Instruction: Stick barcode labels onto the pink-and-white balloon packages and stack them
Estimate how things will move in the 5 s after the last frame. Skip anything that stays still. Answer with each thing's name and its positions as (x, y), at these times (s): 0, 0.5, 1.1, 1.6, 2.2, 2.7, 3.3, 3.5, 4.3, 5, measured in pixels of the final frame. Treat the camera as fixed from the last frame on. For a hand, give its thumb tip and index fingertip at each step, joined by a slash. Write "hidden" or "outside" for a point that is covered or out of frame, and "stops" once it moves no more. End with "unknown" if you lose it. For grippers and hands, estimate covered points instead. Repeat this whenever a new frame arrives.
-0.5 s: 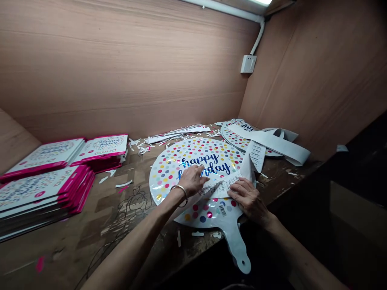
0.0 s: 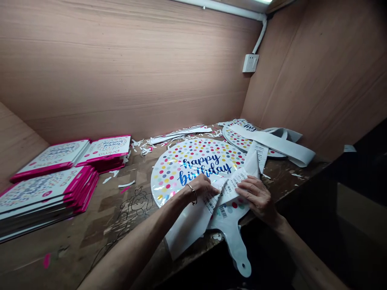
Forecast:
long white barcode label strip: (235, 184) (239, 188) (243, 197) (242, 196) (246, 192) (247, 191) (253, 192) (254, 191) (238, 166) (250, 172)
left hand: (220, 193)/(209, 190) (238, 212)/(229, 213) (247, 229)/(244, 221) (245, 238)/(245, 235) (240, 240)/(245, 246) (240, 241)/(239, 244) (235, 238)/(238, 240) (225, 231)/(234, 232) (225, 144)/(227, 154) (242, 150)/(239, 152)
right hand: (246, 193)/(236, 191) (252, 186)/(243, 187) (256, 209)/(246, 200) (244, 228)/(237, 224) (250, 226)/(239, 225) (251, 224)/(241, 227) (244, 220)/(240, 226) (244, 218)/(237, 208) (233, 156)/(231, 154) (249, 157)/(245, 158)

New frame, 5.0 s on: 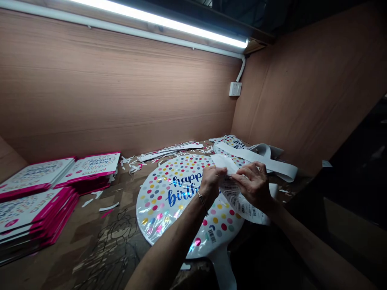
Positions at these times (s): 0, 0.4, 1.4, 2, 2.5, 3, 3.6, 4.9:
long white barcode label strip: (237, 192) (239, 198) (235, 194) (235, 188) (230, 187) (231, 189) (231, 186) (228, 189)
small barcode sticker: hidden (262, 193) (281, 206) hidden hidden hidden hidden hidden
left hand: (229, 169)/(226, 171) (219, 162)/(220, 165) (223, 169)/(222, 167) (225, 162)/(223, 166) (227, 170)/(221, 171) (230, 168)/(224, 168) (231, 171)/(228, 175) (227, 168)/(224, 175)
right hand: (235, 176)/(232, 177) (279, 196)/(276, 194) (280, 203)/(286, 209) (250, 185)/(245, 179) (231, 181)/(226, 177) (232, 181)/(231, 178) (234, 184)/(232, 181) (234, 186)/(234, 192)

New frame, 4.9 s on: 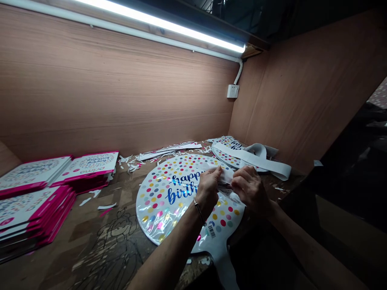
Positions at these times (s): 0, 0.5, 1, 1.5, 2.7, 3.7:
long white barcode label strip: (227, 185) (238, 185) (230, 188) (230, 190) (230, 180) (237, 185)
small barcode sticker: hidden (230, 198) (298, 203) (285, 199) hidden hidden
left hand: (227, 165)/(223, 173) (219, 164)/(220, 166) (207, 163)/(209, 161) (209, 167)/(211, 165) (205, 155)/(207, 157) (233, 156)/(228, 161)
right hand: (233, 182)/(233, 188) (246, 217)/(241, 219) (298, 197)/(303, 201) (291, 193)/(289, 197) (227, 174)/(225, 155) (235, 169)/(231, 160)

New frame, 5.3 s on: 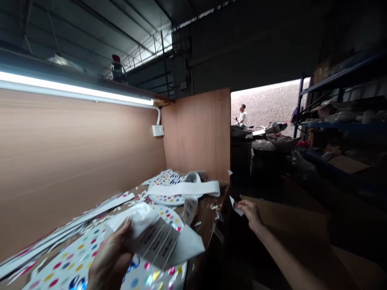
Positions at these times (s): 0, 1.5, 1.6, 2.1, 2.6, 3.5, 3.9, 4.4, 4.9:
long white barcode label strip: (160, 239) (158, 248) (158, 248) (158, 255) (154, 258) (158, 255) (151, 244) (155, 244) (152, 247)
small barcode sticker: (236, 205) (225, 215) stops
small barcode sticker: hidden hidden hidden hidden hidden (149, 242) (189, 246) (216, 251) hidden
left hand: (134, 221)/(136, 213) (131, 223)/(130, 222) (133, 223)/(132, 221) (142, 225)/(141, 227) (143, 223)/(142, 230) (152, 225)/(149, 228) (131, 224)/(129, 223) (131, 227)/(129, 224) (126, 227)/(125, 228)
right hand: (233, 200)/(237, 205) (220, 195)/(222, 192) (203, 201)/(202, 196) (154, 228)/(157, 221) (155, 233)/(153, 227) (161, 245)/(152, 252) (201, 248)/(200, 250) (211, 243)/(218, 251) unknown

